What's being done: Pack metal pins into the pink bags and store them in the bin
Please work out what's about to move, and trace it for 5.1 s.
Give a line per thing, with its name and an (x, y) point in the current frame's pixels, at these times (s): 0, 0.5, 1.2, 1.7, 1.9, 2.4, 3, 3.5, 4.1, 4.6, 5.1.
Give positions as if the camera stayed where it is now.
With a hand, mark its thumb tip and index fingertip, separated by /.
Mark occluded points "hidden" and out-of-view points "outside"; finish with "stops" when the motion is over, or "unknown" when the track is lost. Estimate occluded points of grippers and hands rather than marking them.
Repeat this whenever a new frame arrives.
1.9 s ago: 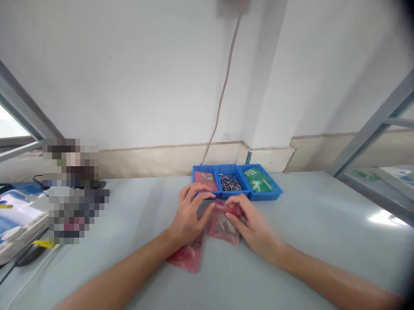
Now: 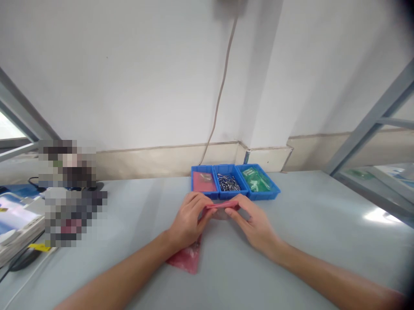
left hand: (214, 210)/(214, 209) (217, 214)/(217, 210) (212, 213)/(220, 212) (216, 212)/(219, 209) (214, 211)/(217, 209) (214, 211)/(218, 205) (212, 215)/(216, 211) (212, 218)/(216, 212) (213, 218)/(217, 215) (213, 217)/(215, 218) (217, 218)/(216, 217)
right hand: (228, 208)/(224, 210) (228, 210)/(225, 212) (227, 213)/(225, 220) (224, 212)/(219, 210) (223, 211)/(223, 212) (223, 212)/(224, 216) (224, 214)/(219, 207) (226, 215)/(219, 210) (225, 217)/(216, 211) (224, 215)/(221, 216) (224, 216)/(214, 211)

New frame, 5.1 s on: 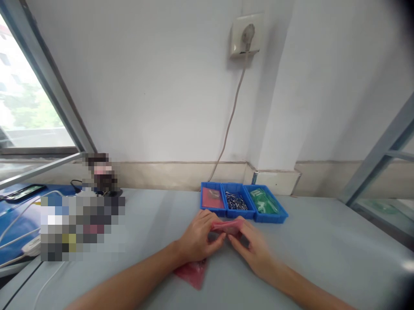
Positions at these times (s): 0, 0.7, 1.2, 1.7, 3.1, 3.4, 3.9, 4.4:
pink plastic bag with small parts: (226, 226) (227, 225) (228, 221) (230, 222) (228, 231) (228, 229) (226, 220) (218, 220)
left hand: (224, 234)/(223, 233) (220, 233)/(221, 233) (222, 230)/(220, 232) (224, 230)/(223, 230) (223, 231)/(223, 237) (225, 230)/(223, 234) (228, 226)/(224, 227) (224, 228)/(224, 229)
right hand: (230, 233)/(221, 228) (232, 230)/(227, 227) (232, 229)/(231, 231) (231, 228)/(226, 228) (230, 229)/(228, 236) (232, 228)/(227, 231) (233, 224)/(225, 223) (225, 225)/(220, 221)

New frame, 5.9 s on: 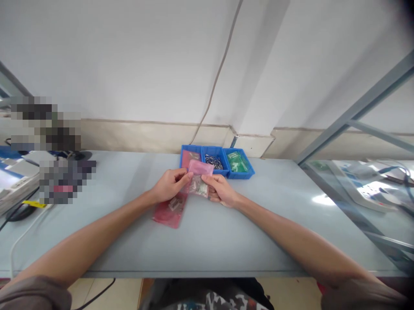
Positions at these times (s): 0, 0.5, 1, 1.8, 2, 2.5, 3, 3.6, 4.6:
pink plastic bag with small parts: (201, 179) (199, 180) (198, 180) (198, 177) (198, 175) (198, 173) (204, 174) (201, 169) (200, 178)
left hand: (192, 174)/(181, 184) (193, 173)/(181, 182) (196, 176)/(189, 184) (194, 174)/(189, 184) (194, 174)/(190, 181) (192, 173)/(187, 181) (193, 186)/(195, 183) (182, 178)/(195, 172) (182, 175)/(195, 174)
right hand: (201, 176)/(211, 186) (201, 176)/(212, 186) (202, 176)/(212, 186) (201, 175)/(201, 182) (202, 174)/(202, 180) (207, 170)/(209, 177) (212, 168)/(213, 177) (208, 173)/(206, 171) (209, 173)/(205, 173)

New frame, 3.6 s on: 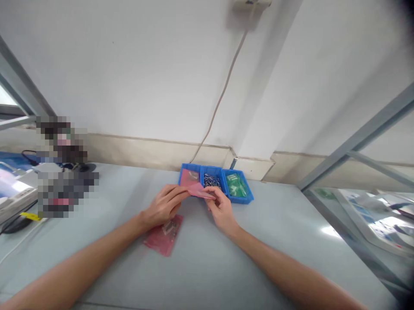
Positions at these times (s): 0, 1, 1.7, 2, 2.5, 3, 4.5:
pink plastic bag with small parts: (198, 191) (196, 200) (196, 196) (195, 196) (195, 196) (196, 192) (189, 175)
left hand: (178, 199)/(191, 194) (178, 196)/(192, 196) (188, 199)/(189, 196) (189, 199)/(187, 201) (190, 200)/(190, 202) (183, 199)/(191, 192) (182, 185)/(185, 180)
right hand: (204, 195)/(203, 193) (205, 196)/(202, 195) (203, 199)/(199, 198) (200, 201)/(198, 200) (198, 201)/(197, 204) (204, 196)/(204, 199) (208, 193)/(203, 188)

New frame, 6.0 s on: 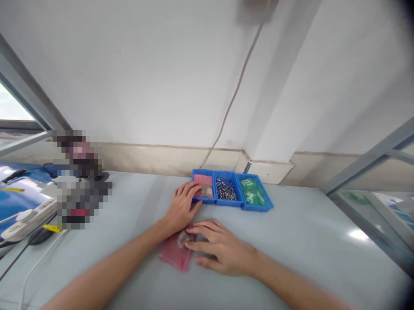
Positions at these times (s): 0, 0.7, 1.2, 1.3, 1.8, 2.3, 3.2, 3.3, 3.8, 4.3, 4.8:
pink plastic bag with small parts: (179, 249) (196, 246) (208, 216) (208, 215) (211, 211) (210, 214) (206, 207) (204, 206) (205, 209) (213, 204) (211, 212)
left hand: (199, 201)/(202, 188) (193, 204)/(203, 190) (198, 208)/(207, 198) (199, 209)/(208, 206) (204, 213)/(206, 214) (197, 212)/(205, 198) (205, 208)/(202, 213) (203, 205)/(202, 209) (202, 209)/(202, 213) (201, 215)/(209, 210) (199, 213)/(209, 206)
right hand: (196, 265)/(185, 247) (198, 252)/(199, 230) (212, 215)/(215, 198) (214, 213)/(213, 199) (220, 209)/(220, 221) (221, 207)/(221, 217) (220, 208)/(216, 206) (221, 209)/(217, 207) (219, 210)/(214, 210) (222, 206)/(218, 209) (221, 205)/(223, 197)

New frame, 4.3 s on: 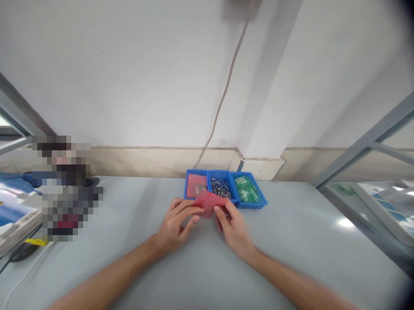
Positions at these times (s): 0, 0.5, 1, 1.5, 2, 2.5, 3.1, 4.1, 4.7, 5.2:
pink plastic bag with small parts: (208, 204) (207, 212) (206, 213) (203, 210) (204, 212) (206, 212) (208, 215) (204, 208) stops
left hand: (195, 217)/(203, 212) (194, 215)/(203, 208) (198, 217)/(203, 213) (196, 214)/(195, 196) (190, 210)/(202, 206) (195, 219)/(202, 212) (197, 217)/(195, 225) (188, 211)/(200, 202) (194, 212)/(194, 215) (193, 213)/(197, 215)
right hand: (216, 206)/(213, 210) (215, 206)/(218, 197) (213, 213)/(209, 212) (214, 207)/(213, 207) (219, 208)/(212, 209) (214, 212)/(209, 210) (216, 206)/(216, 209) (218, 209)/(211, 211) (215, 210)/(205, 209) (218, 207)/(209, 205)

